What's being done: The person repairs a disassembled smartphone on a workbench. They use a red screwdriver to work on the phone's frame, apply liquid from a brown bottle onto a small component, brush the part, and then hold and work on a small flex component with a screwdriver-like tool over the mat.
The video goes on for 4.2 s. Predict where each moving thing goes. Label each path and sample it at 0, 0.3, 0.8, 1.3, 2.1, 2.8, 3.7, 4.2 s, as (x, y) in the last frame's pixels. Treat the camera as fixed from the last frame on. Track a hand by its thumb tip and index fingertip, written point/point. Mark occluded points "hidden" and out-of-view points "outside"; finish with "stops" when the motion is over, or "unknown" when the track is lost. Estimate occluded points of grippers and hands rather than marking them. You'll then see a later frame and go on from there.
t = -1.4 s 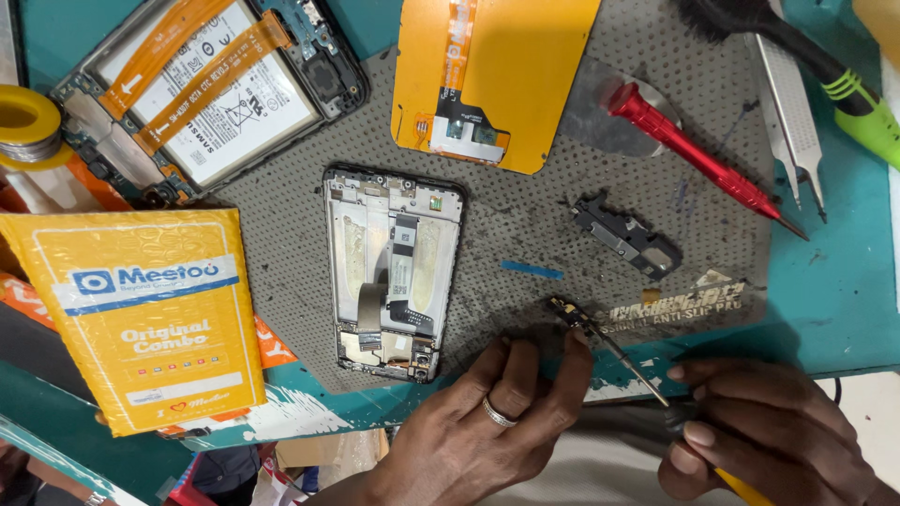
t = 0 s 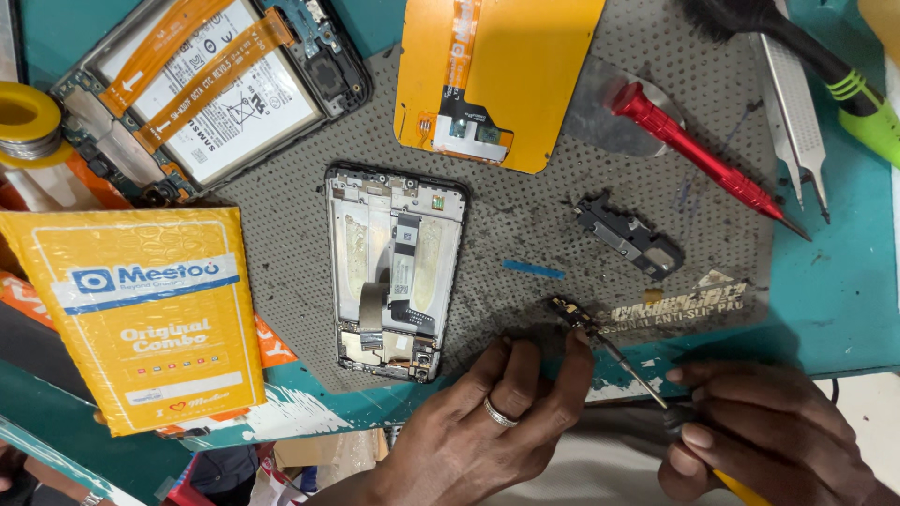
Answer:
left hand: (537, 408)/(560, 355) (538, 407)/(558, 354) (548, 413)/(561, 364) (548, 413)/(561, 366) (541, 415)/(556, 366) (541, 419)/(554, 373) stops

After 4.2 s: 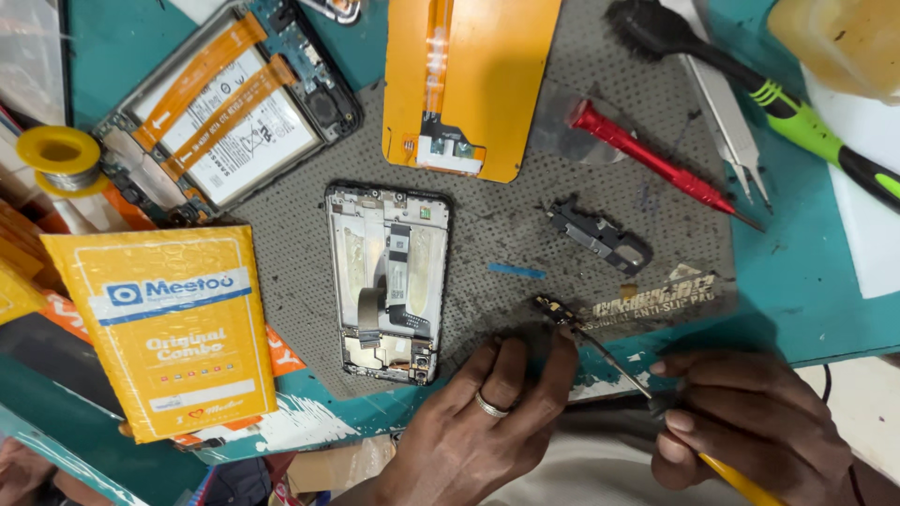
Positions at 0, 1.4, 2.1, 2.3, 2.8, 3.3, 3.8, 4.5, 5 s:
yellow-handled soldering iron: (675, 423) (675, 422) (676, 423) (679, 422) (679, 422) (728, 448) outside outside outside
small black circuit board: (555, 312) (556, 312) (557, 312) (558, 311) (558, 312) (561, 319) (628, 505) outside hidden
left hand: (536, 404)/(543, 361) (536, 408)/(550, 359) (533, 403)/(550, 355) (536, 403)/(550, 355) (535, 403)/(549, 357) (561, 423)/(549, 384) outside outside unknown
right hand: (654, 417)/(677, 409) (656, 418)/(679, 410) (657, 418)/(680, 408) (660, 417)/(683, 406) (660, 414)/(683, 404) (714, 441)/(744, 429) outside outside outside

